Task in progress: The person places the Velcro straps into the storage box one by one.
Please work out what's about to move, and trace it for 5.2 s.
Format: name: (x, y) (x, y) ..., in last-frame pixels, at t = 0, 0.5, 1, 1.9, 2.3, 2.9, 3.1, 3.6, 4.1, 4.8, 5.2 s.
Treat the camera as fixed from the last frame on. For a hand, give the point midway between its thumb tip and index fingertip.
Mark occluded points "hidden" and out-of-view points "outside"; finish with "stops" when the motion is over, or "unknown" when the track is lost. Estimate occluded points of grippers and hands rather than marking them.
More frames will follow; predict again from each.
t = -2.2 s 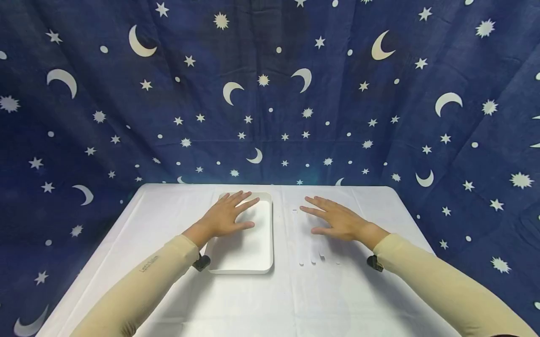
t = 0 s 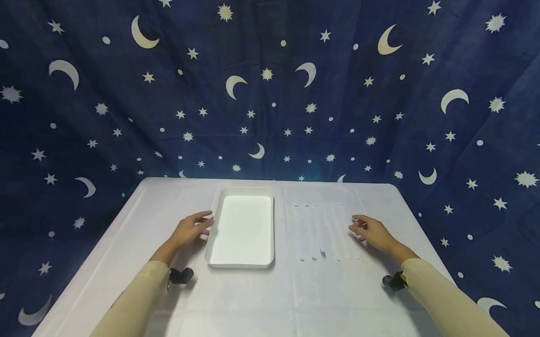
right hand: (354, 223) (353, 227) (353, 229) (352, 231) (352, 230) (352, 230) (352, 230) (353, 232) (354, 237) (355, 241) (356, 242)

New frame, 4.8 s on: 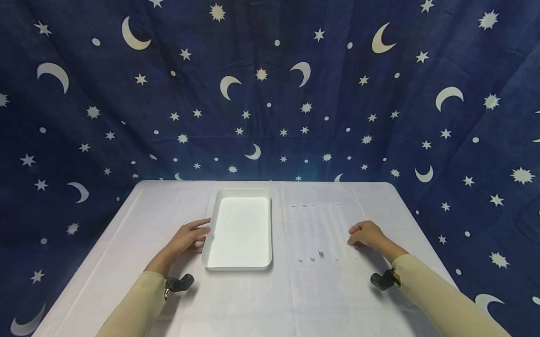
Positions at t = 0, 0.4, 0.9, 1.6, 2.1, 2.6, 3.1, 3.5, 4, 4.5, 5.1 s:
white Velcro strap: (347, 230) (347, 231) (347, 230) (344, 224) (341, 220) (329, 218) (317, 217) (306, 215) (286, 216) (267, 216) (252, 217)
right hand: (353, 241) (354, 242) (354, 240) (349, 236) (346, 232) (334, 231) (323, 228) (311, 226) (291, 226) (271, 226) (254, 230)

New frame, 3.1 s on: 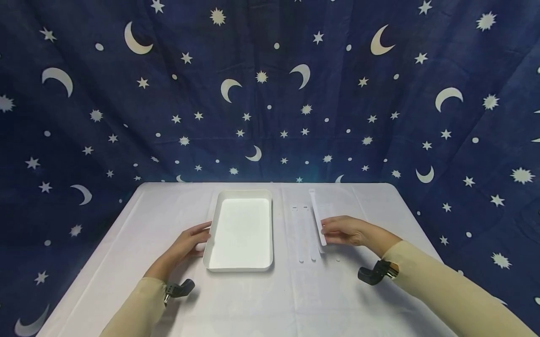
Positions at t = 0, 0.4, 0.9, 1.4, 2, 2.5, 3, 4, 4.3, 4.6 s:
white Velcro strap: (318, 218) (306, 216) (286, 217) (267, 217) (253, 218) (240, 219) (231, 224) (221, 230) (221, 232) (219, 236)
right hand: (323, 229) (312, 227) (291, 227) (272, 228) (255, 231) (243, 231) (233, 238) (221, 244) (219, 246) (221, 248)

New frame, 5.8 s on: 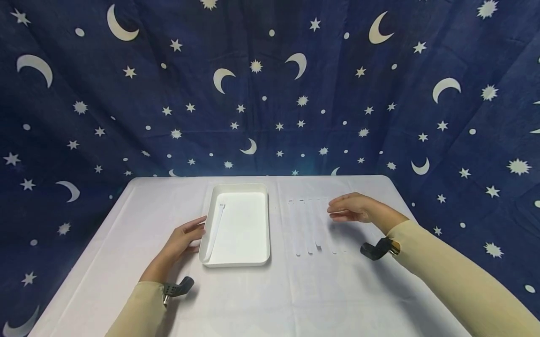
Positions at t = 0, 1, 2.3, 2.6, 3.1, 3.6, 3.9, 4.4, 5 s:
right hand: (331, 208) (345, 235) (342, 233) (342, 233) (341, 233) (341, 234) (341, 235) (340, 234) (340, 229)

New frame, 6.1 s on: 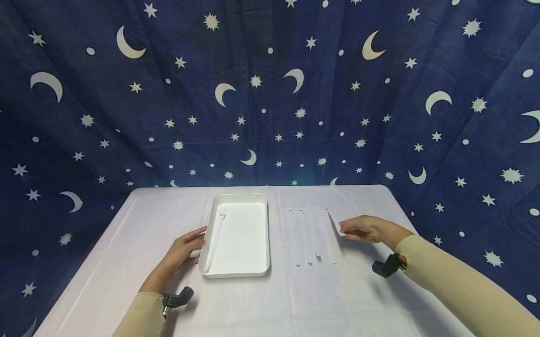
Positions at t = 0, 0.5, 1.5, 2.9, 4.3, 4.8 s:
white Velcro strap: (335, 221) (333, 222) (312, 233) (277, 233) (241, 239) (232, 239)
right hand: (342, 231) (339, 230) (317, 241) (282, 241) (243, 249) (233, 248)

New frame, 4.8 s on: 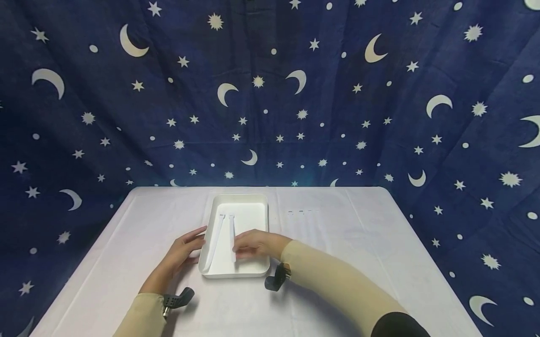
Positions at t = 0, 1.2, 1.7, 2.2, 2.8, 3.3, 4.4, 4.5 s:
white Velcro strap: (232, 239) (223, 240) stops

